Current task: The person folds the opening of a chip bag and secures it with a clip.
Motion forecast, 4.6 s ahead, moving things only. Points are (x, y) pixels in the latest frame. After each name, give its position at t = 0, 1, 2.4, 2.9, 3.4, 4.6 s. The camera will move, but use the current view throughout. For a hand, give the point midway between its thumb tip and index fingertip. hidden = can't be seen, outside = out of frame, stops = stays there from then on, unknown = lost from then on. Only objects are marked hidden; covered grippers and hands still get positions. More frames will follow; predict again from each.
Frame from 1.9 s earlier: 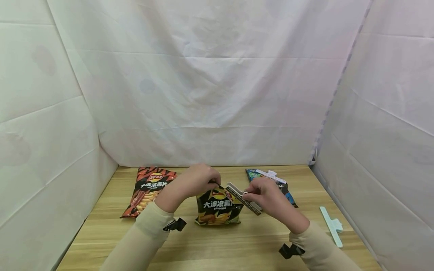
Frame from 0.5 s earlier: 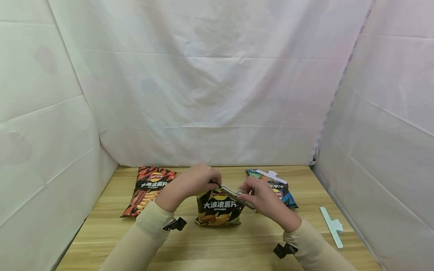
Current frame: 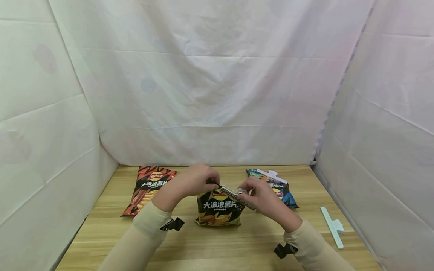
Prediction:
silver metal bag clip: (237, 196) (238, 196) (234, 193) (235, 192) (231, 188) (230, 187)
left hand: (218, 190) (214, 184) stops
right hand: (238, 196) (242, 194) (238, 193) (239, 191) (235, 189) (233, 187)

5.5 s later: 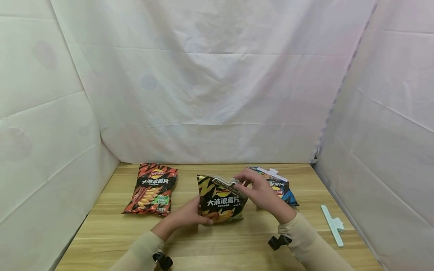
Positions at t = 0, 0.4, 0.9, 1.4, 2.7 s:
yellow and black chip bag: (222, 201) (221, 201) (221, 200) (224, 196) (226, 173)
silver metal bag clip: (230, 186) (228, 186) (230, 184) (231, 178) (231, 154)
left hand: (215, 209) (215, 213) (215, 212) (217, 212) (217, 185)
right hand: (233, 185) (233, 186) (233, 184) (235, 177) (232, 151)

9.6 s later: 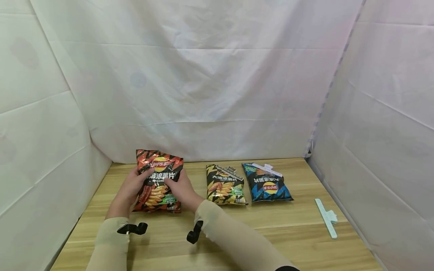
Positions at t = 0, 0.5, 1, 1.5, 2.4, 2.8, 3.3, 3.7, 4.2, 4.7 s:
red and black chip bag: (158, 181) (170, 180) (190, 182) (208, 189) (219, 191) (218, 203) stops
left hand: (151, 165) (162, 162) (181, 166) (201, 174) (213, 180) (216, 195) (218, 197) (217, 197) (216, 193) (215, 188)
right hand: (169, 172) (181, 171) (203, 172) (220, 180) (231, 186) (229, 197) (231, 199) (234, 198) (241, 193) (245, 190)

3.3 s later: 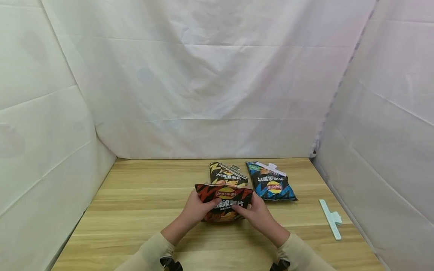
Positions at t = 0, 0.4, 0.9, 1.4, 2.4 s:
left hand: (221, 195) (221, 196) (220, 192) (219, 186) (226, 185)
right hand: (235, 198) (237, 196) (245, 192) stops

